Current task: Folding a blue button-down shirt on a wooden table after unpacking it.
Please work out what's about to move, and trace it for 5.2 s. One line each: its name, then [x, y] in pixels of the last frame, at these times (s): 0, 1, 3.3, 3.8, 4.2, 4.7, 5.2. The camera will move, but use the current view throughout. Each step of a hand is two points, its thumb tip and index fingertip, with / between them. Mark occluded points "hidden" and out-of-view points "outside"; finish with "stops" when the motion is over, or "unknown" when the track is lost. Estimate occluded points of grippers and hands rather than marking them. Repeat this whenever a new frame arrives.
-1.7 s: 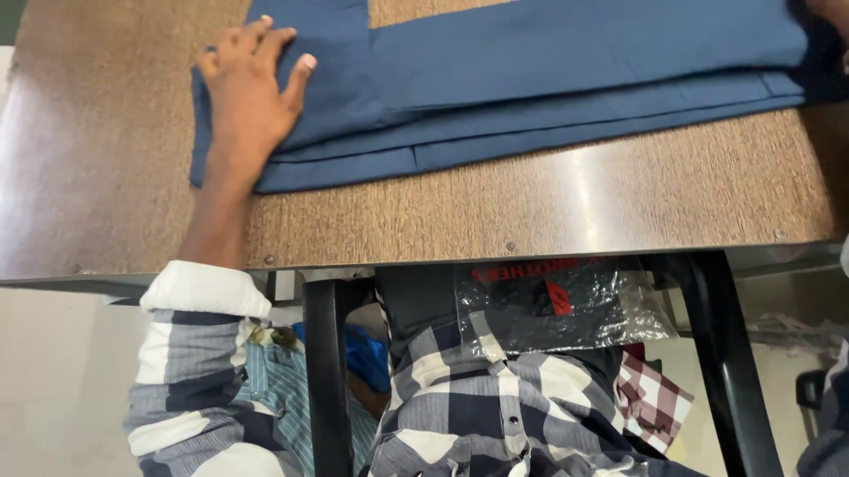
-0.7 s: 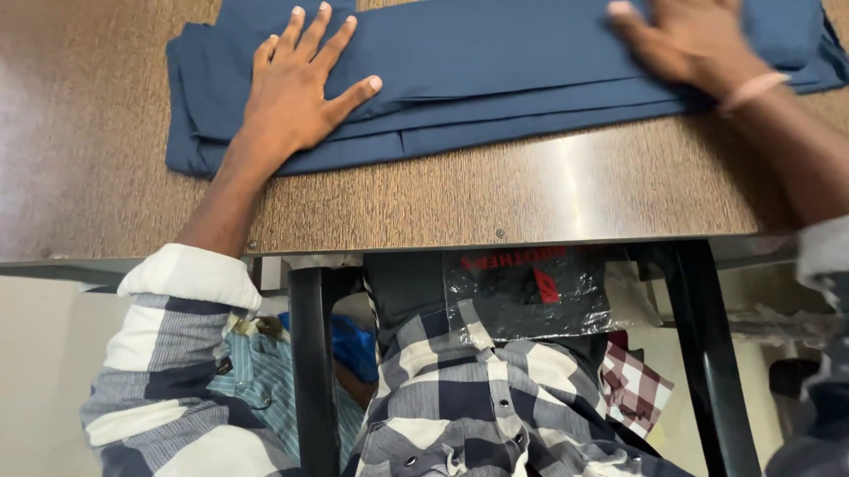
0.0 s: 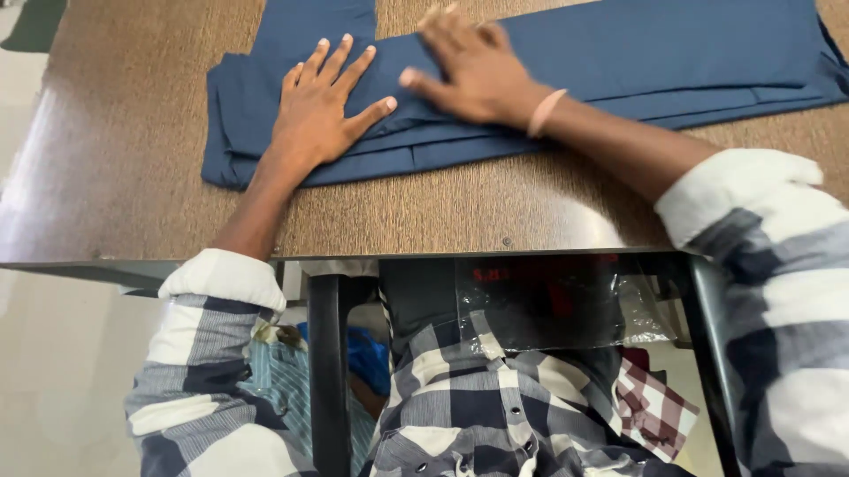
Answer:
blue button-down shirt: [484, 99] [476, 101] [474, 95] [471, 89] [463, 91] [469, 109] [472, 100]
left hand: [392, 108]/[368, 48] [385, 111]/[363, 52] [389, 98]/[367, 41] [318, 3]/outside outside [408, 155]/[443, 112] [373, 114]/[391, 41]
right hand: [422, 71]/[439, 18] [416, 57]/[437, 2] [623, 26]/[635, 32] [684, 36]/outside [685, 39]/outside [700, 39]/[741, 4] [556, 327]/[576, 309]

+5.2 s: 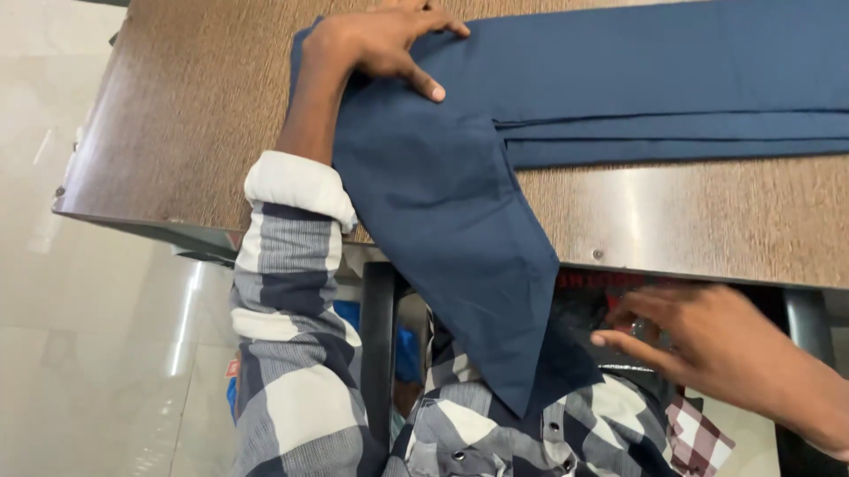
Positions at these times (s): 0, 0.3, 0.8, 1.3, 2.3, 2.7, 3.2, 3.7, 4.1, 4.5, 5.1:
blue button-down shirt: [544, 99] [547, 96] [550, 75] [539, 44] [550, 37] [560, 45] [556, 40] [556, 67] [553, 70] [543, 68] [544, 67]
left hand: [436, 105]/[464, 28] [438, 95]/[459, 18] [434, 67]/outside [459, 42]/outside outside [502, 43]/outside [458, 28]/outside [435, 46]/outside [451, 45]/[426, 17] [444, 49]/[429, 6] [434, 53]/[427, 12]
right hand: [611, 354]/[630, 335] [545, 357]/[545, 303] outside/[546, 449] [700, 32]/outside outside [642, 10]/outside outside outside [679, 22]/outside [643, 49]/[653, 4] [647, 51]/[658, 3]

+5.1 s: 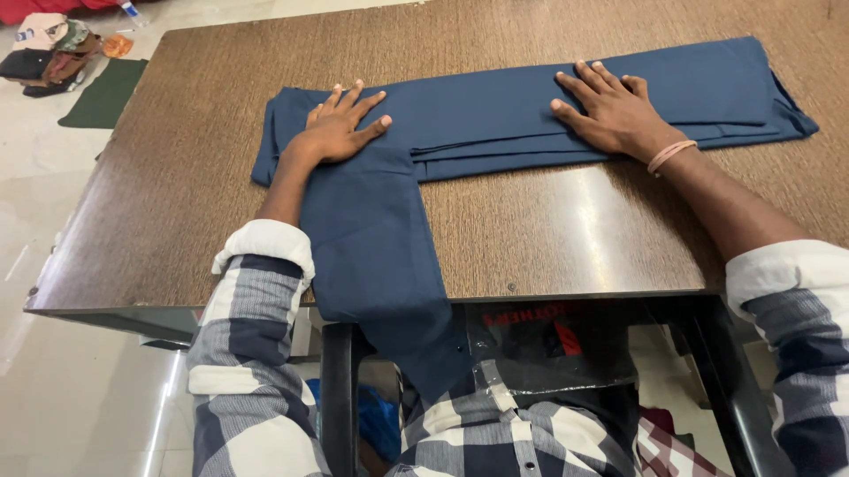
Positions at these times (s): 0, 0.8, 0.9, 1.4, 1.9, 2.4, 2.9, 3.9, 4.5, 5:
left hand: [388, 124]/[382, 93] [376, 104]/[363, 81] [378, 104]/[358, 78] [442, 147]/[447, 112] [425, 124]/[429, 97] [430, 132]/[420, 91] [419, 132]/[412, 95] [345, 105]/[324, 82] [405, 134]/[388, 96] [402, 137]/[387, 98]
right hand: [559, 110]/[564, 74] [607, 72]/[631, 45] [641, 61]/[680, 35] [523, 120]/[536, 73] [528, 126]/[546, 77] [528, 126]/[547, 77] [542, 105]/[561, 67] [666, 66]/[709, 41] [602, 92]/[605, 65] [601, 94]/[604, 66]

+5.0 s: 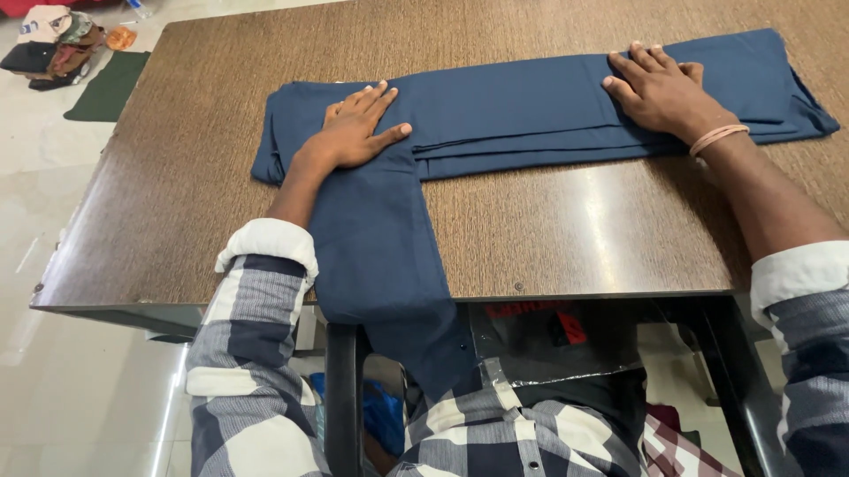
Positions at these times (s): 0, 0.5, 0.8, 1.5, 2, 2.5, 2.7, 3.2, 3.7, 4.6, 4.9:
left hand: [406, 130]/[391, 90] [406, 131]/[393, 89] [405, 132]/[392, 90] [416, 136]/[415, 98] [426, 142]/[436, 112] [384, 118]/[380, 92] [368, 105]/[354, 83] [321, 94]/[298, 89] [294, 79]/[275, 88] [277, 78]/[268, 87] [281, 70]/[267, 80]
right hand: [612, 84]/[615, 54] [614, 85]/[617, 54] [612, 86]/[615, 56] [576, 98]/[577, 68] [577, 95]/[579, 66] [653, 67]/[689, 37] [659, 67]/[708, 36] [708, 51]/[751, 27] [761, 58]/[781, 38] [744, 35]/[770, 43] [579, 83]/[605, 27]

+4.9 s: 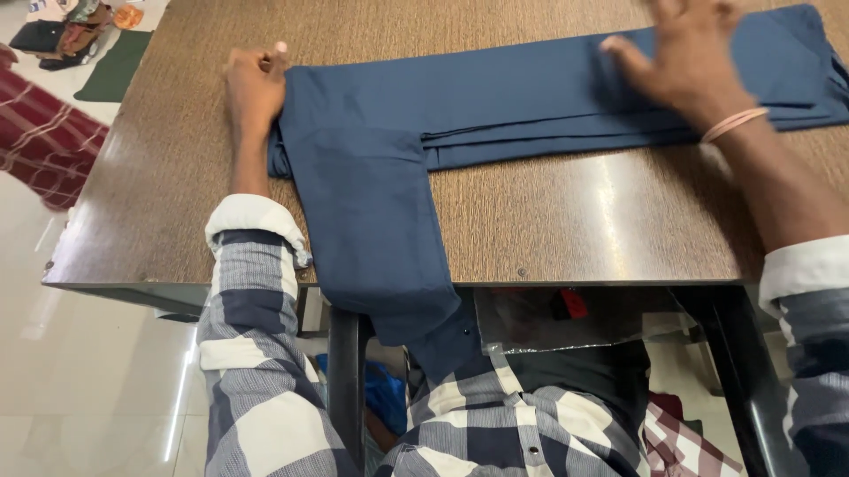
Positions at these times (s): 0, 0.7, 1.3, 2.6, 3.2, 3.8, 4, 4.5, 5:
left hand: [284, 50]/[270, 61] [314, 80]/[287, 67] [426, 98]/[420, 64] [379, 83]/[367, 57] [372, 75]/[353, 57] [405, 97]/[404, 66] [404, 101]/[403, 68] [391, 102]/[390, 71] [374, 100]/[370, 72]
right hand: [593, 65]/[622, 5] [646, 48]/[668, 16] [584, 75]/[594, 26] [702, 34]/[742, 6] [727, 31]/[782, 9] [572, 72]/[583, 23] [576, 78]/[585, 38] [627, 54]/[655, 20] [686, 42]/[727, 17]

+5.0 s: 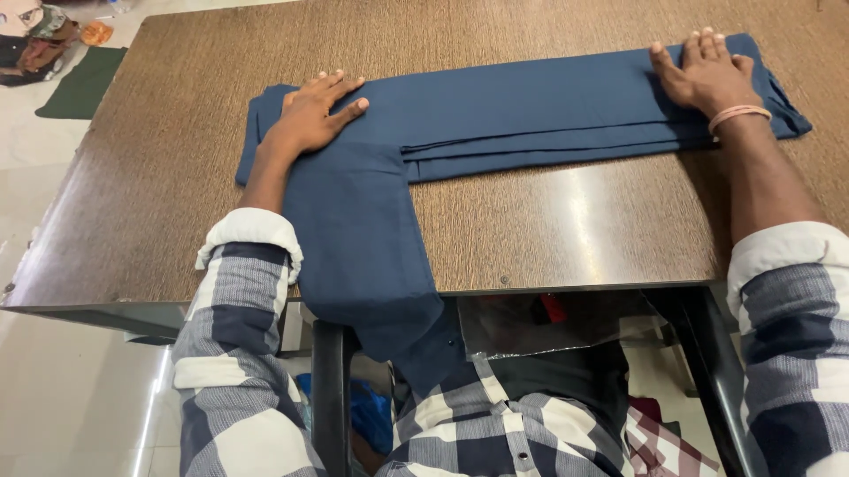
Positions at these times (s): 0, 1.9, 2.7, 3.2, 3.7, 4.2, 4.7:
left hand: [364, 106]/[360, 80] [361, 101]/[353, 77] [358, 100]/[344, 78] [357, 101]/[342, 79] [357, 100]/[341, 78] [355, 101]/[339, 79] [374, 96]/[363, 71]
right hand: [655, 53]/[691, 31] [738, 54]/[751, 49] [743, 57]/[743, 53] [731, 41]/[751, 37] [739, 48]/[754, 44] [734, 51]/[752, 36] unknown

